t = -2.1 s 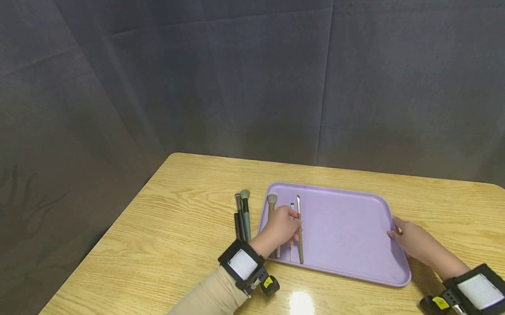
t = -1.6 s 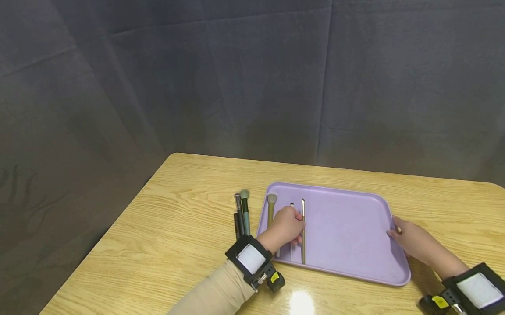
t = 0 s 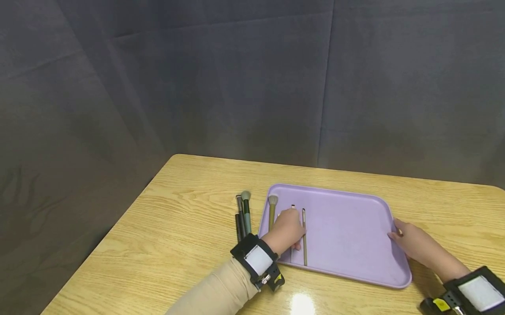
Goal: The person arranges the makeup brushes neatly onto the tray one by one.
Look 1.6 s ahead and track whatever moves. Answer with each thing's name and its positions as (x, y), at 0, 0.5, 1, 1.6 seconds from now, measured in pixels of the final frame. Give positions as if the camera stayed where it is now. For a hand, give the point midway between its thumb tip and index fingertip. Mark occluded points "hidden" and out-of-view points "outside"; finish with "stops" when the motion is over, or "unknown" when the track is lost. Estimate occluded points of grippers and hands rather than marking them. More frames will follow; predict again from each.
left hand: (300, 227) (292, 222) (281, 219) unknown

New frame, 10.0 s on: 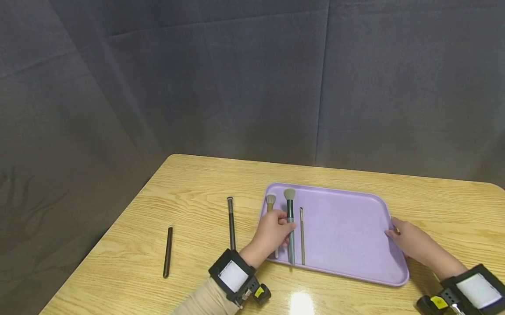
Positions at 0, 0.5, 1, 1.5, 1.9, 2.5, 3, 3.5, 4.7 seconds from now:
large teal powder brush: (291, 228) (297, 228) (301, 228) (305, 228) (310, 229) (315, 232) stops
left hand: (291, 217) (296, 217) (300, 217) (305, 218) (310, 219) (316, 227) (317, 228) (314, 228) (275, 228)

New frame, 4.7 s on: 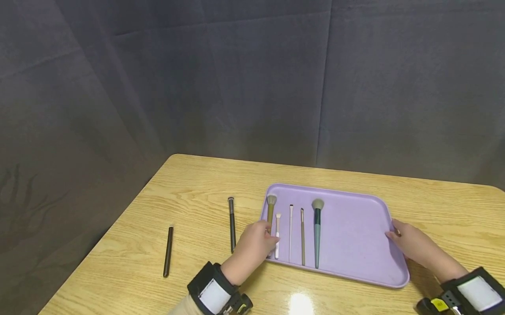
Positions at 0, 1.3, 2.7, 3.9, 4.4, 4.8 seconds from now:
dark brown brush with small pale tip: (169, 250) (169, 250) hidden (164, 251) (174, 245) (187, 235)
left hand: (275, 229) (231, 230) (189, 236) (170, 244) (182, 238) (195, 230)

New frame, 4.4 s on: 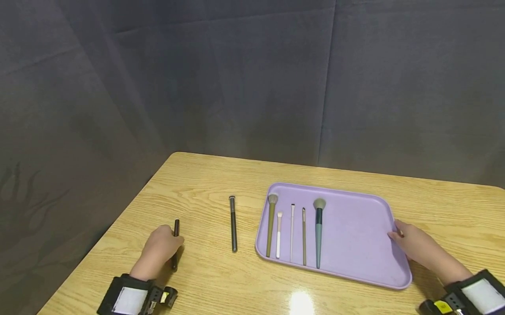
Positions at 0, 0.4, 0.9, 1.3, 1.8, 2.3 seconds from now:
dark brown brush with small pale tip: (175, 243) (188, 234) (201, 230) (212, 228) (223, 227) hidden
left hand: (182, 237) (196, 229) (209, 224) (219, 223) (229, 222) unknown

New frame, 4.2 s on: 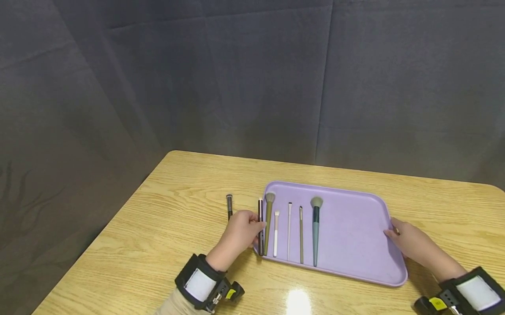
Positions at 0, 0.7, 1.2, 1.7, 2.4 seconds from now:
dark brown brush with small pale tip: (260, 227) (269, 229) (280, 231) (288, 232) (298, 235)
left hand: (265, 221) (271, 225) (282, 226) (289, 228) (300, 229)

